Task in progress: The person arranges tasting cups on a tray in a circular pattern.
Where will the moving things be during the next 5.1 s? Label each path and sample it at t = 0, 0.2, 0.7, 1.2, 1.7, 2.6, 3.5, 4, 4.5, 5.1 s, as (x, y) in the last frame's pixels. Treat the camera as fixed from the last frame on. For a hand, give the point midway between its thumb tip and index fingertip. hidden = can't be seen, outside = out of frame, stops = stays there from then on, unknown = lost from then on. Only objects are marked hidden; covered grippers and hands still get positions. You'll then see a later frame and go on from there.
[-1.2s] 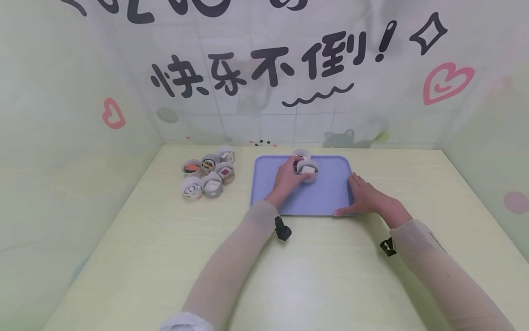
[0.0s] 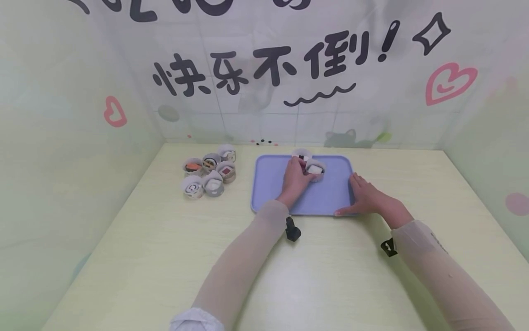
left hand: (303, 170) (304, 170) (304, 170) (303, 168) (301, 168) (290, 164) (263, 161) (244, 160) (225, 159) (208, 159)

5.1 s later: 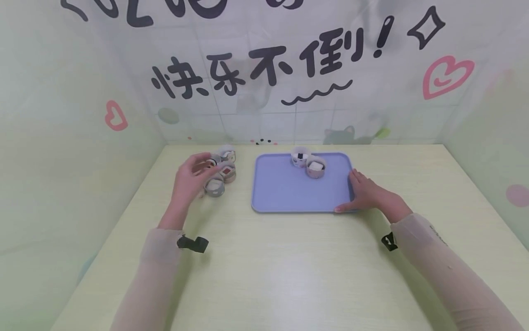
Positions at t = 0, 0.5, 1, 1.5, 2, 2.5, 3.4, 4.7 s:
white tasting cup with black swirl-patterned packet: (194, 188) (194, 188) (194, 188) (194, 188) (194, 188) (195, 188) (194, 187) (192, 173)
left hand: (207, 160) (196, 162) (186, 164) (182, 171) (180, 177) (182, 181) (185, 186) (181, 173)

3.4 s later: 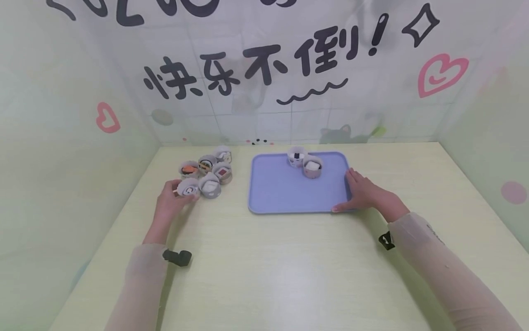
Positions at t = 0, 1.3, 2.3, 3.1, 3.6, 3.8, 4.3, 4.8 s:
white tasting cup with black swirl-patterned packet: (188, 189) (187, 175) (212, 172) (235, 171) (255, 172) (262, 173) (278, 177) (295, 180)
left hand: (180, 188) (175, 174) (201, 169) (227, 167) (246, 170) (253, 171) (270, 174) (287, 177)

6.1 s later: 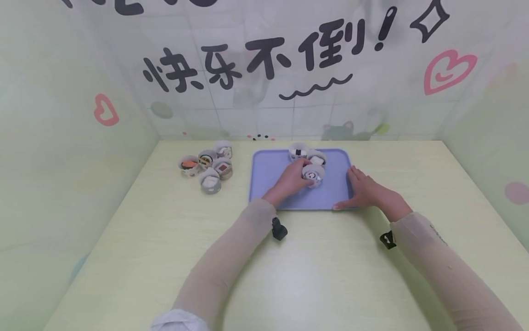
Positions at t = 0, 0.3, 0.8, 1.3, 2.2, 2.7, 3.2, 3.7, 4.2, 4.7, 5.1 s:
gray tasting cup with white square packet: (210, 182) (210, 182) (210, 182) (210, 182) (210, 182) (210, 182) (209, 183) (209, 182) (209, 182) (213, 181) (224, 181)
left hand: (305, 172) (306, 172) (306, 173) (286, 168) (208, 163) (196, 174) (198, 178) (200, 180) (201, 181) (205, 179) (215, 180)

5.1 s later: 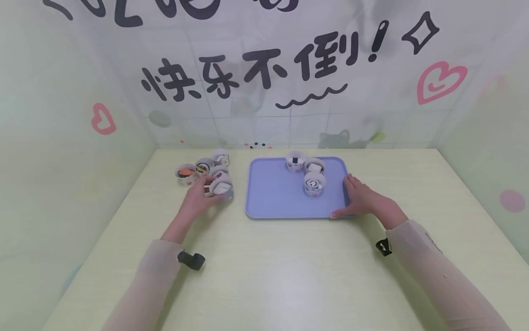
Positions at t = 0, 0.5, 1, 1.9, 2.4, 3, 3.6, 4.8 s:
gray tasting cup with white square packet: (222, 188) (238, 188) (256, 188) (283, 191) (292, 194) (301, 196) (305, 198) (306, 199)
left hand: (213, 187) (230, 186) (247, 186) (275, 190) (285, 193) (293, 196) stops

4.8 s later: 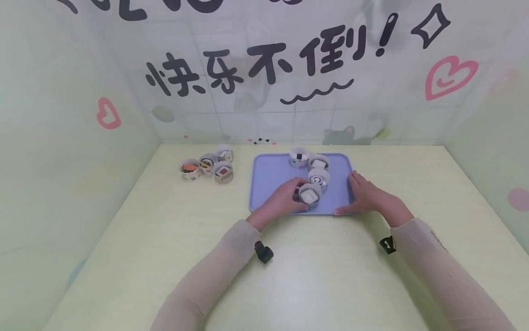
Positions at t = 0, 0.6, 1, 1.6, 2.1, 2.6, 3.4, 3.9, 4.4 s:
left hand: (300, 194) (294, 191) (289, 188) (277, 184) (263, 181) (245, 175) (218, 170) (213, 170) (211, 171)

